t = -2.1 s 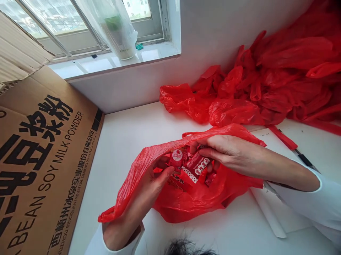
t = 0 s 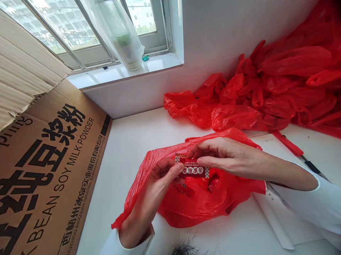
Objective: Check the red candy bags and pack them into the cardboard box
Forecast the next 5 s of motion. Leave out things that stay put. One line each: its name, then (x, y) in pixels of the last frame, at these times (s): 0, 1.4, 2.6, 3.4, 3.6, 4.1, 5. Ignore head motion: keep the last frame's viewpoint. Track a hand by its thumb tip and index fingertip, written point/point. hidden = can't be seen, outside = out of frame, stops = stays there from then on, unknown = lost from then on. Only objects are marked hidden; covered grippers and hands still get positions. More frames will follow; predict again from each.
red plastic candy bag: (197, 188) (198, 198) (197, 200) (195, 197) (195, 196) (197, 198) (190, 204)
red candy packet with white checkered ends: (192, 167) (192, 190) (191, 170) (191, 173) (192, 176) (191, 174) (196, 190)
left hand: (186, 162)/(189, 170) (189, 168)/(189, 176) (186, 183)/(185, 174) (192, 174)/(190, 185) (190, 168)/(190, 187) (192, 172)/(195, 182) (132, 244)/(109, 194)
right hand: (199, 163)/(189, 165) (190, 181)/(188, 180) (202, 170)/(206, 177) (194, 173)/(192, 174) (195, 170)/(192, 169) (196, 171)/(190, 166) (227, 189)/(223, 201)

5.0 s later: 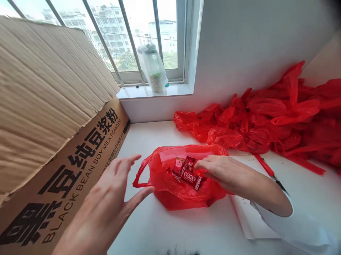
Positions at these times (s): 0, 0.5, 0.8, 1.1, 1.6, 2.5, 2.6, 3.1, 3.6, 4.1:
red plastic candy bag: (184, 178) (189, 197) (195, 226) outside hidden outside (194, 250) (192, 224) (190, 206) (179, 222)
left hand: (151, 187)/(141, 161) (139, 184)/(135, 187) (109, 175)/(117, 172) unknown
right hand: (207, 172)/(203, 179) (239, 178)/(228, 178) (264, 169)/(250, 163) (317, 159)/(291, 140) unknown

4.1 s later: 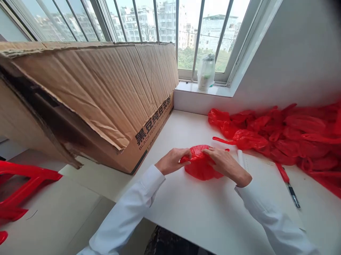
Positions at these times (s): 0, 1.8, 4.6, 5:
red plastic candy bag: (202, 164) outside hidden hidden
red plastic candy bag: hidden hidden (336, 170) (215, 147)
left hand: (189, 163)/(190, 163) outside (261, 107)/(258, 117) (198, 147)/(203, 152)
right hand: (213, 159)/(204, 158) outside outside (235, 152)/(228, 142)

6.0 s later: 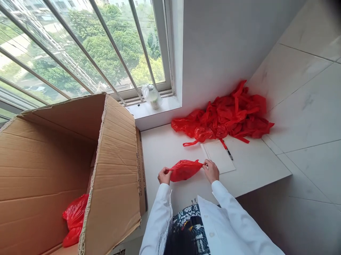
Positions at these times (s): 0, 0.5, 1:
left hand: (172, 171)/(173, 172) (179, 169)/(183, 166) (171, 163)/(172, 162)
right hand: (204, 166)/(203, 168) (191, 164)/(187, 164) (206, 155)/(205, 156)

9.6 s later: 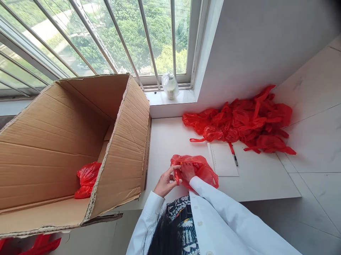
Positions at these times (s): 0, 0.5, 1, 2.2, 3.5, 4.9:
red plastic candy bag: (195, 170) (196, 171) (195, 170) (186, 168) (187, 168) (181, 173)
left hand: (182, 181)/(181, 167) (180, 178)/(180, 164) (180, 175)/(179, 166) (171, 188)/(171, 186) (184, 171)/(186, 171) (176, 194)/(177, 187)
right hand: (178, 170)/(178, 166) (189, 162)/(186, 160) (190, 174)/(186, 173) (209, 164)/(201, 160) (194, 160)/(190, 161) (190, 173)/(184, 173)

